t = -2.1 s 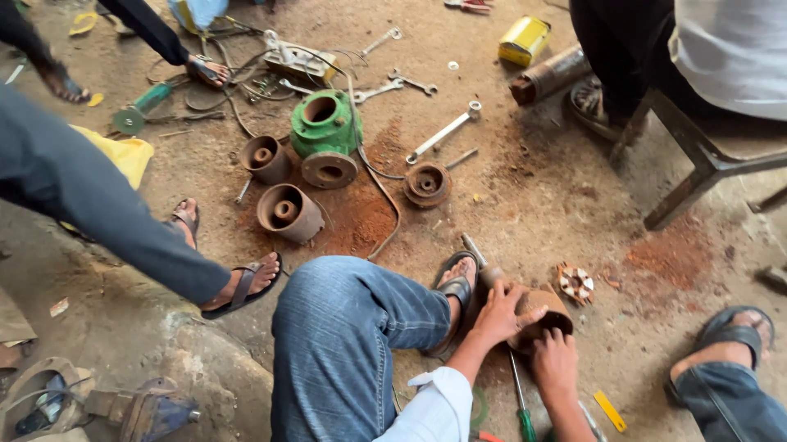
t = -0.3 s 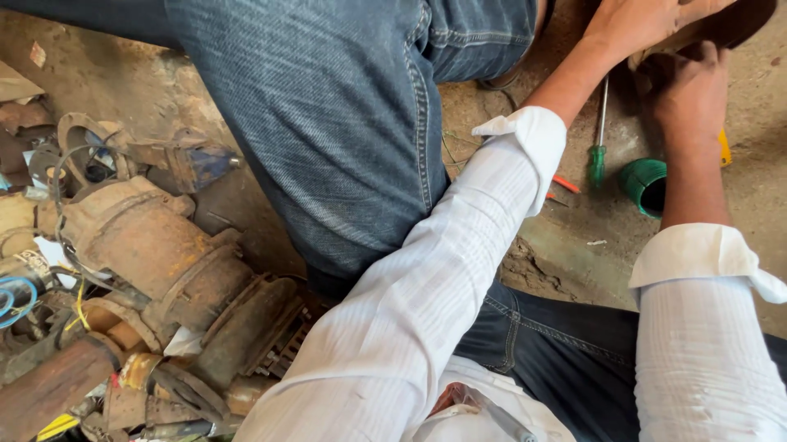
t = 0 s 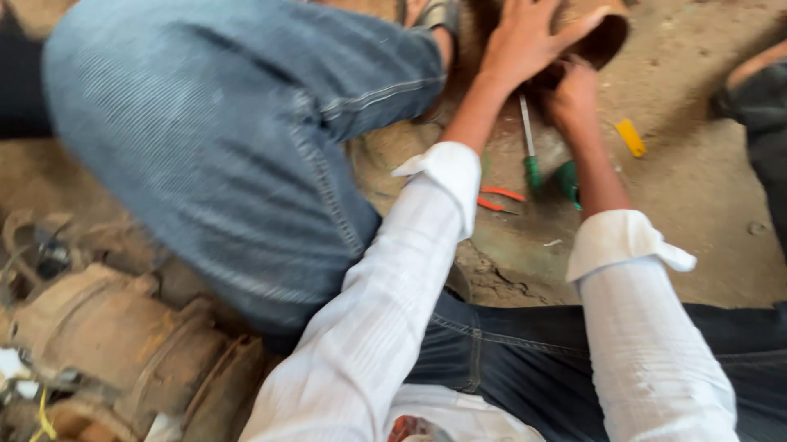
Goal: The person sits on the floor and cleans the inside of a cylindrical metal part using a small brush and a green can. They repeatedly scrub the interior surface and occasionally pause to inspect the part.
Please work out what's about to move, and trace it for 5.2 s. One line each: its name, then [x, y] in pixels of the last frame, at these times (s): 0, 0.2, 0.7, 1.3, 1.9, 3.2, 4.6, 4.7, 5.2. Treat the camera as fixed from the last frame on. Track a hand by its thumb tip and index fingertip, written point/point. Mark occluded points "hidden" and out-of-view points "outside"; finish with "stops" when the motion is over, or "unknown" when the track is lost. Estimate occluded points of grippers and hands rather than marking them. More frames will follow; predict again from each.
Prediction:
rusty cylindrical metal housing: [588, 34] [601, 24] [603, 19] [597, 23] [595, 27] [592, 28] [592, 38] [593, 37] [600, 33]
right hand: [541, 80]/[545, 67] [561, 72]/[556, 53] [580, 69]/[583, 59] [579, 70]/[579, 72] [559, 77]/[561, 63] [563, 78]/[562, 72] [568, 80]/[569, 80] [563, 84]/[565, 81] [563, 78]/[561, 79]

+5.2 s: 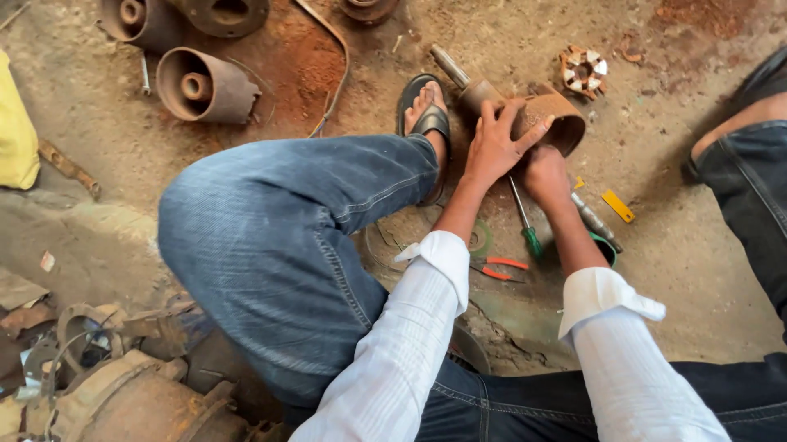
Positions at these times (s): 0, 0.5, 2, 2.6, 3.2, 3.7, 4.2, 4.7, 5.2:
rusty cylindrical metal housing: [550, 125] [547, 127] [533, 137] [533, 136] [543, 137] [547, 132] [548, 132] [542, 138] [537, 137]
small brown abrasive scrubbing piece: hidden [528, 160] hidden hidden [517, 165] [532, 163] [547, 162] [562, 160] [561, 173]
left hand: [546, 128]/[522, 100] [546, 134]/[522, 104] [530, 133]/[510, 107] [529, 134]/[510, 107] [532, 136]/[513, 109] [534, 136]/[538, 109] [538, 136]/[526, 109] [541, 134]/[516, 107] [537, 134]/[511, 107]
right hand: [531, 159]/[530, 159] [527, 169]/[528, 166] [525, 171]/[528, 172] [527, 173]/[527, 172] [512, 171]/[510, 165] [533, 175]/[535, 168] [540, 171]/[539, 175] [556, 152]/[551, 159] [566, 170]/[569, 174]

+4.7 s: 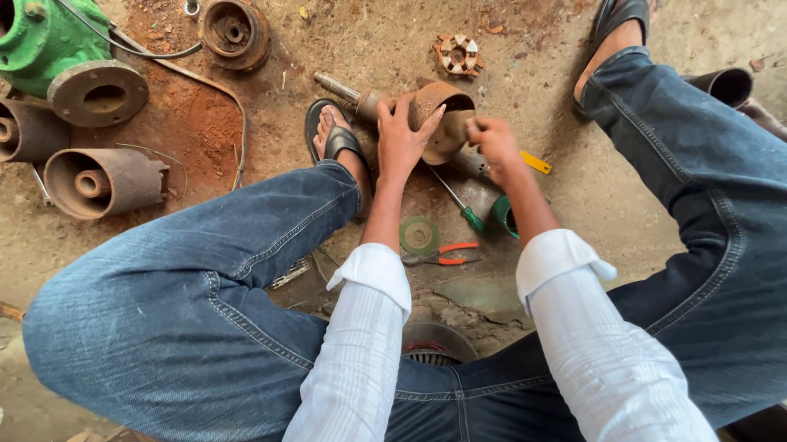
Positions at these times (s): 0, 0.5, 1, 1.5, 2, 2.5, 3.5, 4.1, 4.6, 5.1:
rusty cylindrical metal housing: [443, 117] [439, 117] [436, 109] [431, 106] [436, 99] [429, 100] [426, 69] [433, 82] [446, 99] [444, 107]
small brown abrasive scrubbing piece: [471, 130] [477, 142] [443, 183] stops
left hand: [440, 113]/[410, 95] [438, 115]/[406, 97] [428, 118]/[399, 89] [427, 118]/[398, 90] [429, 114]/[398, 83] [423, 104]/[395, 91] [416, 56]/[394, 36] [434, 73]/[414, 70] [448, 93]/[430, 82] [448, 107]/[433, 98]
right hand: [464, 125]/[462, 132] [481, 136]/[486, 139] [455, 158]/[465, 146] [536, 122]/[541, 99] [518, 138]/[523, 115] [453, 79]/[448, 89] [458, 78]/[446, 75] [465, 102]/[468, 101] [472, 109]/[465, 102] [471, 127]/[463, 120]

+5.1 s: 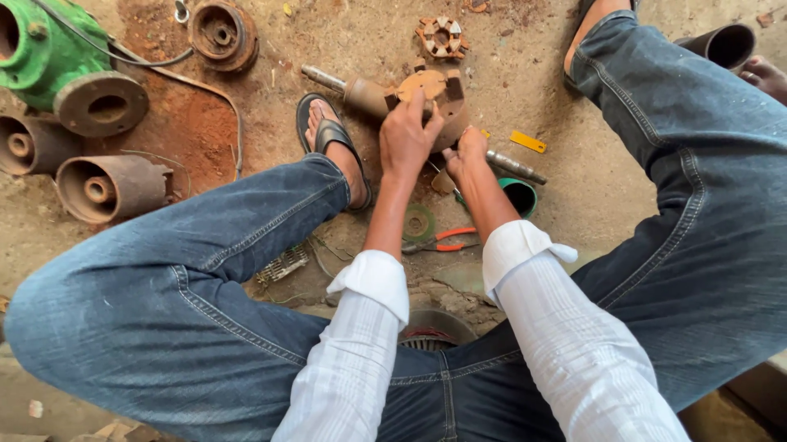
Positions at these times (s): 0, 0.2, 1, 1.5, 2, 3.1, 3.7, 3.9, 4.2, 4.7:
rusty cylindrical metal housing: [434, 108] [432, 110] [438, 115] [438, 107] [431, 104] [406, 130] [409, 115] [419, 99] stops
left hand: [434, 109]/[418, 102] [408, 96]/[396, 98] [389, 119]/[393, 127] [396, 115]/[399, 106] [414, 142]/[384, 117] [400, 144]/[385, 132] [398, 132]/[376, 117] [407, 125]/[381, 106] [406, 123]/[384, 104] [408, 128]/[377, 108]
right hand: [466, 125]/[458, 118] [463, 96]/[450, 97] [415, 101]/[427, 105] [402, 94]/[414, 95] [387, 100]/[408, 95] [444, 177]/[456, 168] [449, 166]/[449, 169] [445, 172]/[446, 170] [443, 168]/[444, 172] [455, 163]/[457, 141]

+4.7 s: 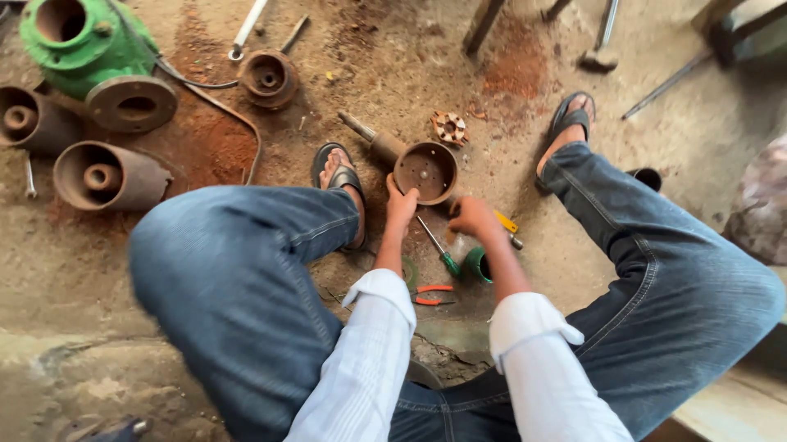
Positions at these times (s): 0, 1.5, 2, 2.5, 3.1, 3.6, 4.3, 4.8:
rusty cylindrical metal housing: [425, 173] [415, 180] [403, 183] [400, 182] [421, 184] [443, 170] stops
small brown abrasive scrubbing piece: hidden [448, 176] [436, 185] [443, 174] [458, 176] [440, 170] [437, 163] [427, 172]
left hand: [413, 193]/[388, 174] [405, 197]/[386, 181] [400, 204]/[385, 190] [398, 199]/[381, 187] [407, 194]/[385, 174] [432, 173]/[409, 173] [420, 169]/[409, 171] [414, 166]/[407, 166]
right hand: [451, 227]/[454, 211] [450, 187]/[454, 184] [437, 193]/[439, 186] [445, 183]/[450, 178] [458, 178]/[460, 170] [450, 176]/[441, 167] [445, 172]/[442, 171] [437, 180]/[434, 179]

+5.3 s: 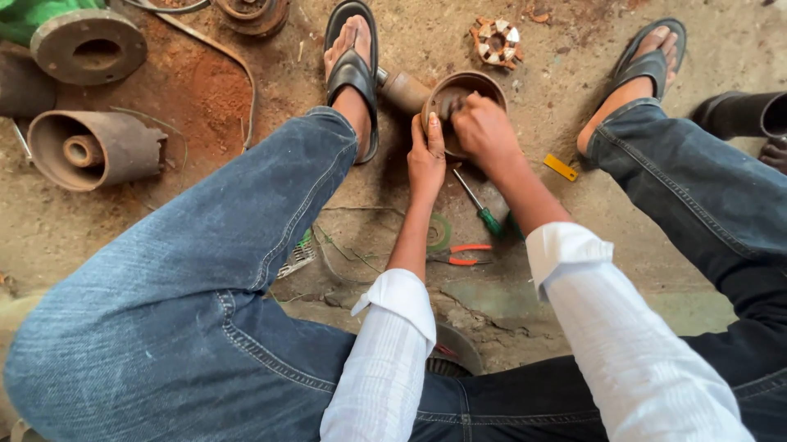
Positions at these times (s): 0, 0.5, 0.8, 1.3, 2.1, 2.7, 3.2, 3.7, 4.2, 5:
small brown abrasive scrubbing piece: [451, 108] [457, 98] [447, 114] [452, 107] [447, 118] [446, 125] [454, 109] [451, 120] [453, 131] [439, 104]
right hand: [468, 121]/[467, 118] [474, 117]/[463, 107] [468, 129]/[455, 120] [466, 119]/[462, 118] [461, 127]/[458, 126] [459, 131]/[450, 127] [462, 119]/[460, 119] [459, 127]/[458, 129] [468, 131]/[463, 132] [454, 124]/[453, 124]

